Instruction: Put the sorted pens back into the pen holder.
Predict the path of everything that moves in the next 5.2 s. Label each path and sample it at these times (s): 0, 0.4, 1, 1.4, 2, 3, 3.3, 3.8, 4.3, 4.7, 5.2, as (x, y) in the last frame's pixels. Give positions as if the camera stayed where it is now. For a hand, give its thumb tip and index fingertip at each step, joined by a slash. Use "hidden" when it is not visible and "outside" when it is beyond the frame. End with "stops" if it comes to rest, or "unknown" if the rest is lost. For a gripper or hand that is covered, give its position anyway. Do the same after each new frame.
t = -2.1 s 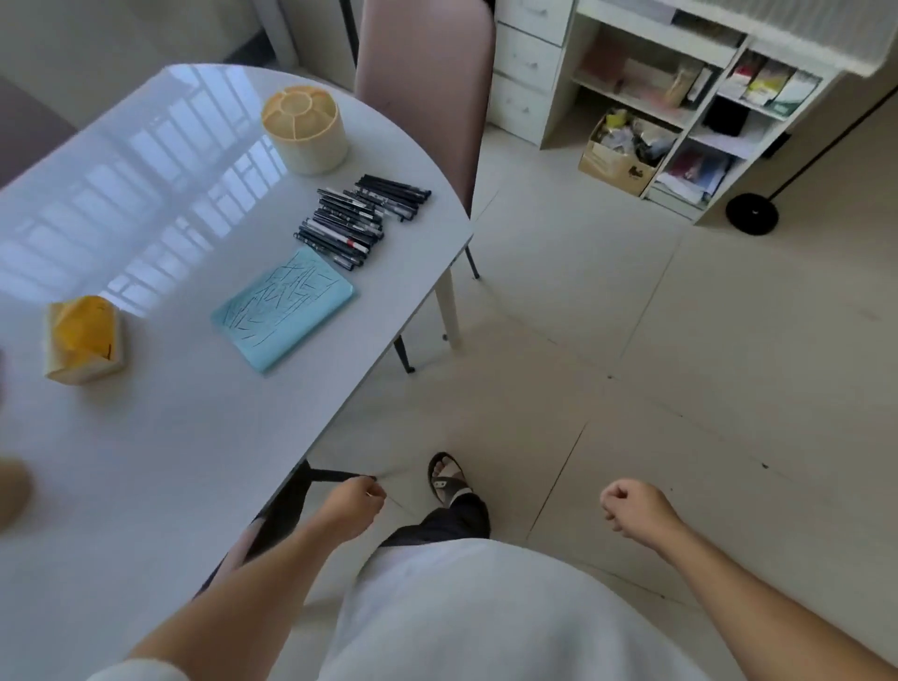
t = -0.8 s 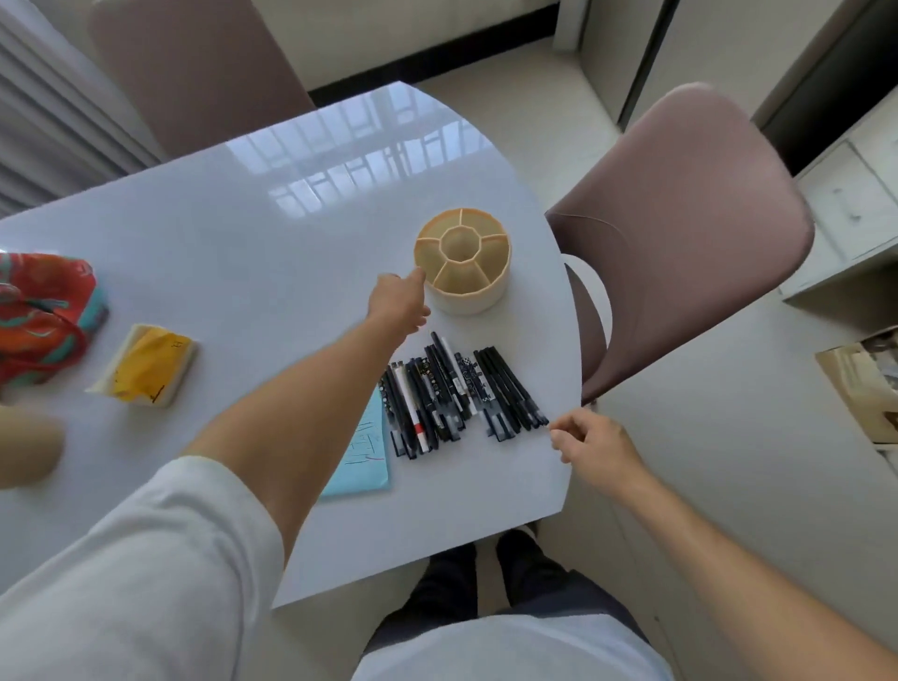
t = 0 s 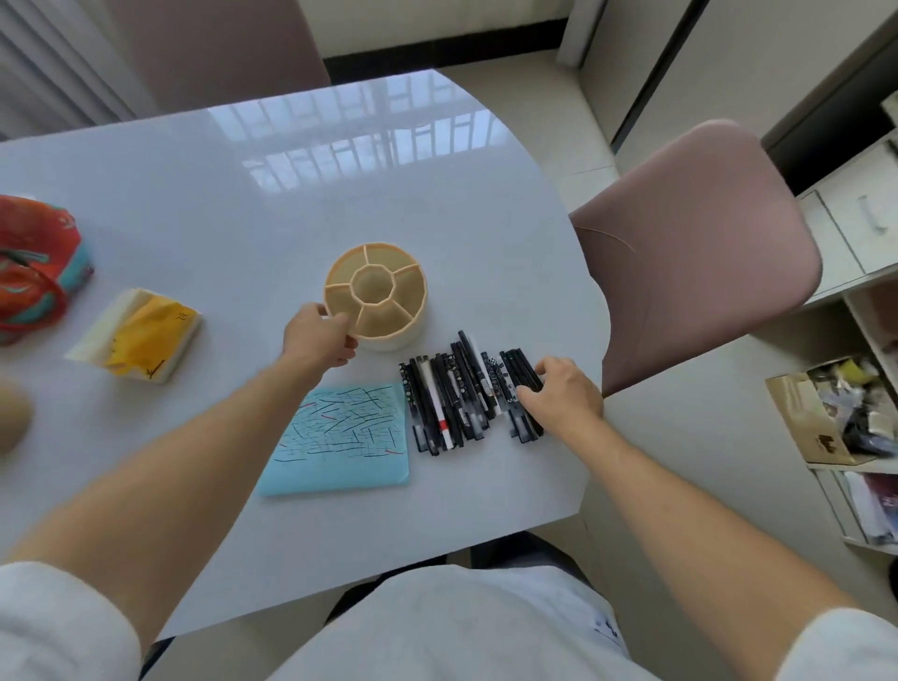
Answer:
round beige pen holder: (376, 295) (369, 313) (371, 318) (371, 319) (369, 319) (367, 323) stops
bunch of slim black pens: (521, 376) (533, 388) (541, 387) (541, 394) (547, 404) (533, 397) (525, 397) (490, 356) (417, 305) (378, 280) (378, 280)
left hand: (342, 321)/(338, 319) (342, 350)/(341, 349) (343, 356)/(341, 353) (341, 353)/(340, 352) (338, 354)/(341, 355) (336, 356)/(337, 358) (336, 356)/(338, 357) (341, 362)/(340, 364) (342, 363)/(341, 364) (323, 341)/(325, 347) (332, 342)/(332, 351)
right hand: (524, 387)/(538, 377) (524, 383)/(540, 371) (535, 383)/(542, 376) (525, 378)/(540, 376) (538, 379)/(539, 386) (524, 377)/(538, 383) (524, 381)/(540, 387) (499, 340)/(493, 343) (425, 300)/(419, 299) (544, 328)/(545, 328) (530, 385)/(540, 380)

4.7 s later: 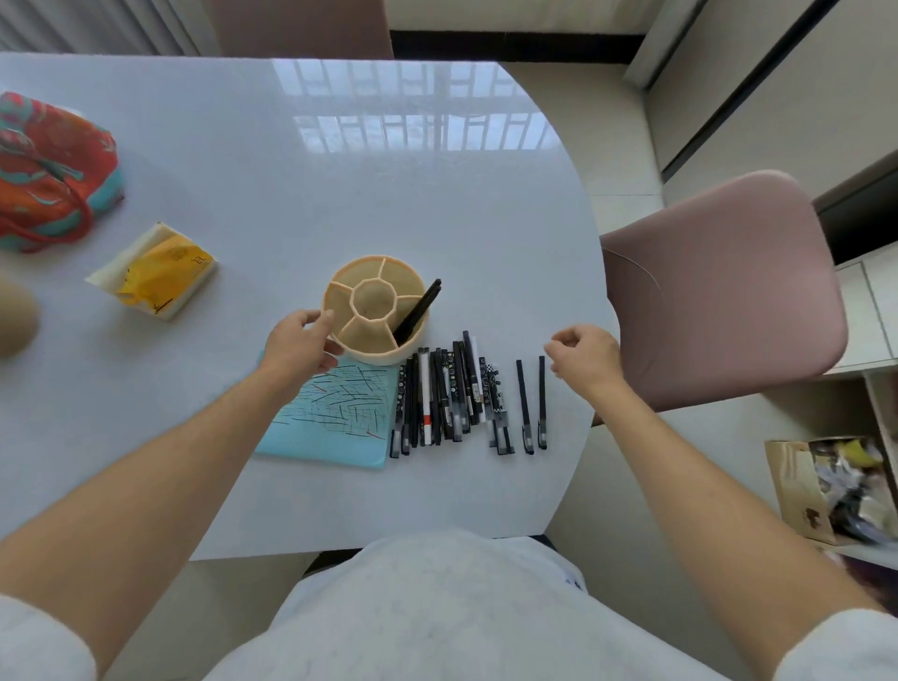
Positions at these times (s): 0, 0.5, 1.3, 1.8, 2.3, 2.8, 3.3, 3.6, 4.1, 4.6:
bunch of black capped pens: (533, 404) (528, 405) (480, 365) (480, 371) (459, 371) (428, 292) (420, 311) stops
bunch of black and silver pens: hidden hidden hidden hidden hidden hidden hidden hidden (467, 387) (508, 376)
left hand: (329, 312)/(330, 318) (337, 316)/(336, 325) (345, 329)/(329, 326) (344, 330)/(330, 330) (344, 333)/(330, 329) stops
right hand: (550, 346)/(551, 346) (523, 399)/(535, 396) (469, 356)/(478, 361) (473, 367)/(480, 369) (457, 356)/(466, 364) (434, 287)/(431, 289) (426, 311)/(428, 303) (497, 338)/(491, 334) (460, 376)/(477, 388) (508, 370)/(514, 374)

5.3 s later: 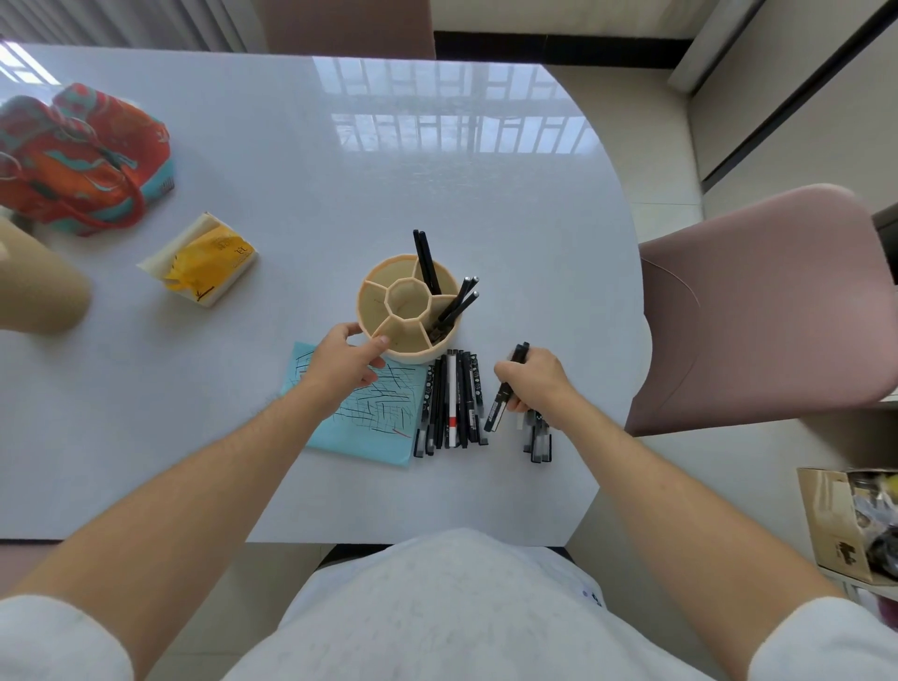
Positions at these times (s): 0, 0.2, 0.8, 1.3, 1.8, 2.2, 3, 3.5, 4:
bunch of black and silver pens: (507, 386) (485, 391) (482, 404) (481, 380) (476, 313) (471, 301) (434, 260) stops
bunch of patterned pens: hidden hidden hidden (523, 422) (523, 422) (523, 422) (523, 422) (523, 422) (533, 403)
left hand: (385, 336)/(369, 327) (385, 336)/(369, 328) (385, 335)/(370, 328) (373, 318)/(367, 322) (380, 320)/(366, 332) (387, 329)/(373, 326) stops
right hand: (502, 374)/(505, 377) (475, 379)/(481, 388) (488, 389)/(486, 392) (483, 364)/(487, 375) (488, 298)/(487, 304) (475, 291)/(478, 294) (553, 404)/(562, 410) (554, 397)/(561, 405) (515, 394)/(544, 399)

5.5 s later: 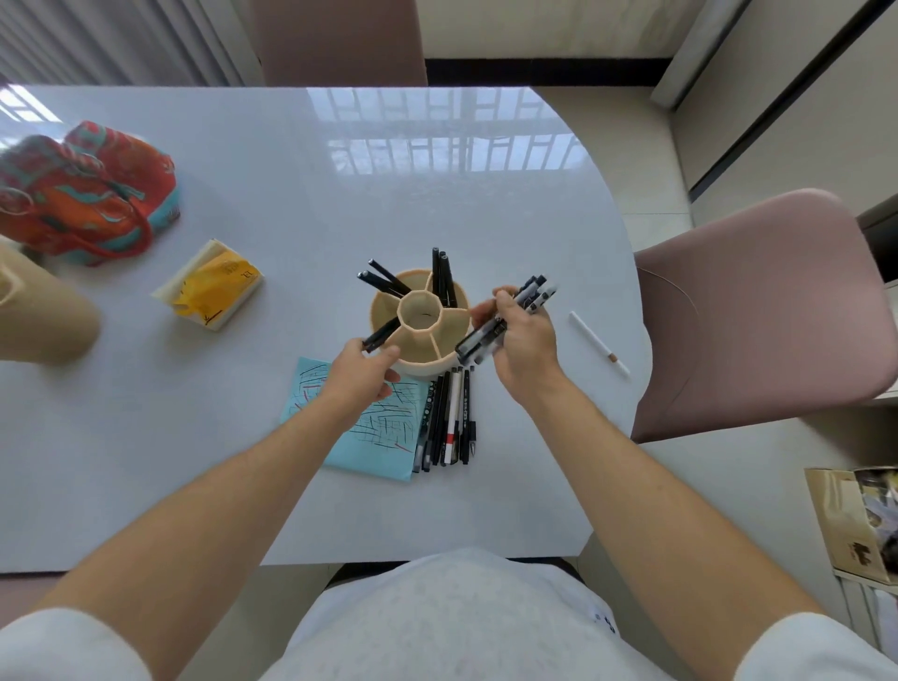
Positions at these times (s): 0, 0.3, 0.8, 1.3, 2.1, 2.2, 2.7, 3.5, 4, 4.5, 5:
bunch of patterned pens: (504, 322) (482, 301) (449, 295) stops
white pens: (599, 343) (599, 343) (611, 303) (536, 354) (461, 392) (456, 395) (498, 362) (457, 333) stops
bunch of clear gel pens: hidden hidden hidden hidden hidden hidden (489, 422) (489, 422) (489, 422) (471, 420) (449, 426)
left hand: (394, 346)/(384, 346) (396, 346)/(385, 348) (394, 346)/(385, 347) (397, 347)/(386, 348) (410, 359)/(385, 355) (408, 371)/(383, 359) (385, 344)/(373, 338) (396, 349)/(382, 341) (398, 351)/(385, 343) (400, 350)/(377, 345) (394, 346)/(370, 340)
right hand: (500, 297)/(499, 296) (471, 289)/(474, 283) (603, 324)/(609, 297) (537, 370)/(538, 362) (461, 409)/(473, 412) (461, 406)/(470, 409) (493, 364)/(485, 372) (565, 358)/(568, 344) (529, 398)/(526, 401) (465, 409)/(473, 418) (444, 418)/(449, 420)

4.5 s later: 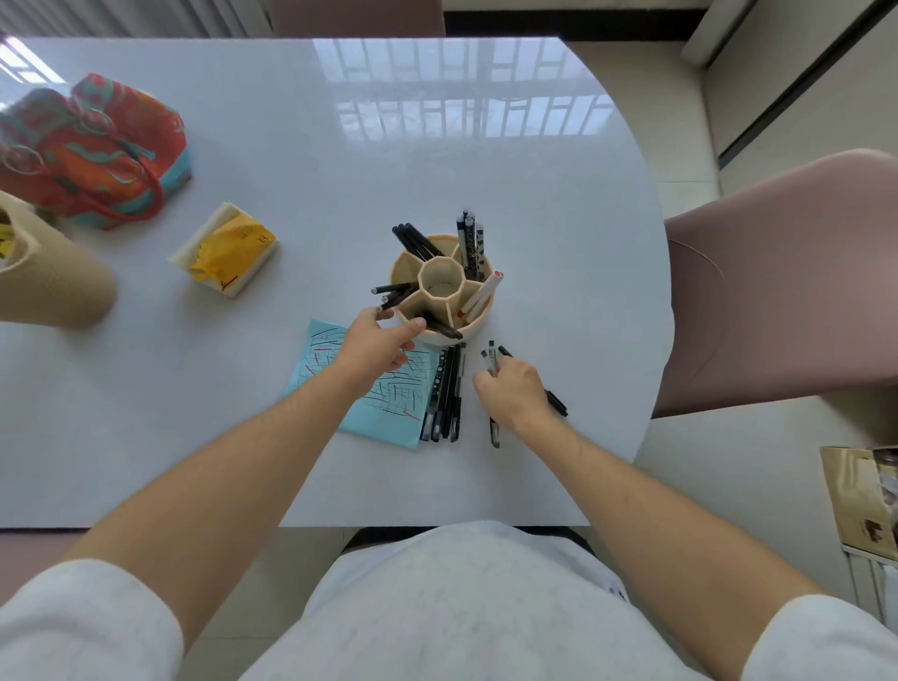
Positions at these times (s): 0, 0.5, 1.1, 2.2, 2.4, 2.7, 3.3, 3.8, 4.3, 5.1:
bunch of clear gel pens: (492, 390) (469, 396) (478, 399) (529, 307) (502, 233) (469, 250) (453, 270) stops
pair of solid black pens: (540, 388) (540, 388) (540, 388) (540, 388) (540, 388) (540, 388) (540, 388) (481, 405) (468, 394) (488, 396)
left hand: (420, 319)/(396, 313) (414, 315)/(389, 308) (401, 311)/(390, 320) (408, 314)/(395, 316) (412, 317)/(398, 320) (414, 319)/(401, 320) (416, 320)/(405, 321) (409, 315)/(391, 316) (400, 308)/(384, 309) (402, 309)/(386, 311)
right hand: (485, 380)/(494, 388) (464, 389)/(469, 390) (472, 384)/(476, 390) (531, 287)/(516, 285) (503, 212)/(491, 203) (459, 241)/(449, 230) (557, 324)/(556, 315) (481, 413)/(483, 404) (469, 397)/(458, 400) (475, 397)/(479, 401)

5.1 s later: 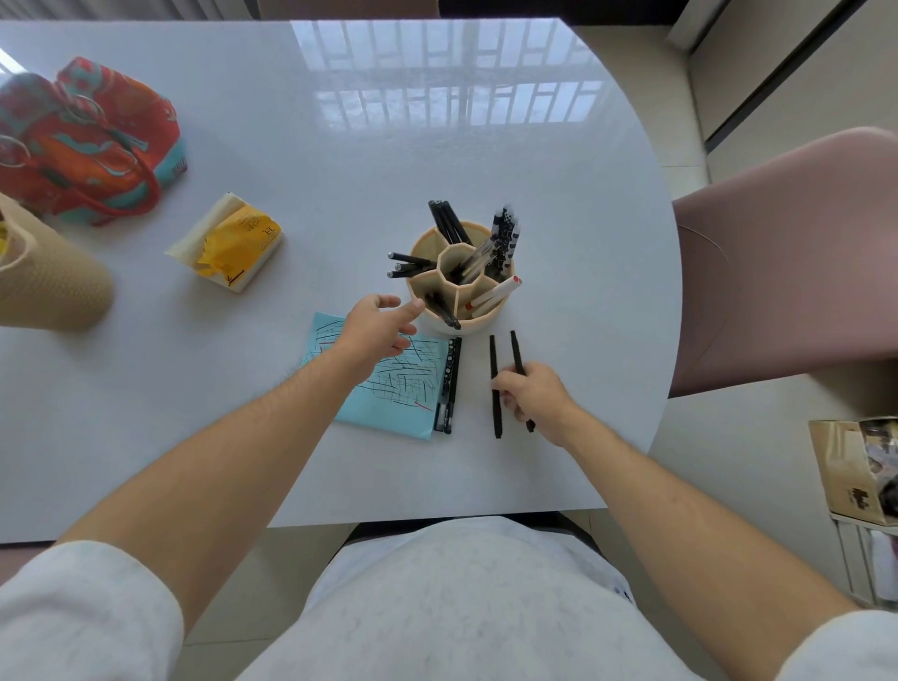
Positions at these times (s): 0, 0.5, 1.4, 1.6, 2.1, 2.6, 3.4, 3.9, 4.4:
pair of solid black pens: (511, 383) (525, 364) (558, 294) (549, 289) (462, 296) stops
pair of black printed pens: (448, 385) (448, 385) (448, 385) (448, 385) (448, 385) (455, 385) (556, 306) (539, 239) (470, 250)
left hand: (419, 299)/(400, 302) (421, 301)/(403, 306) (436, 312)/(416, 309) (441, 314)/(413, 304) (432, 312)/(408, 299) (437, 314)/(410, 305) (437, 313)/(409, 305) (414, 298)/(407, 293) (422, 301)/(414, 300)
right hand: (495, 385)/(499, 389) (512, 367)/(498, 355) (557, 280)/(545, 290) (544, 279)/(538, 280) (541, 303)/(533, 317) (450, 370)/(460, 374) (552, 296)/(552, 301) (537, 227)/(536, 230) (475, 227)/(475, 232)

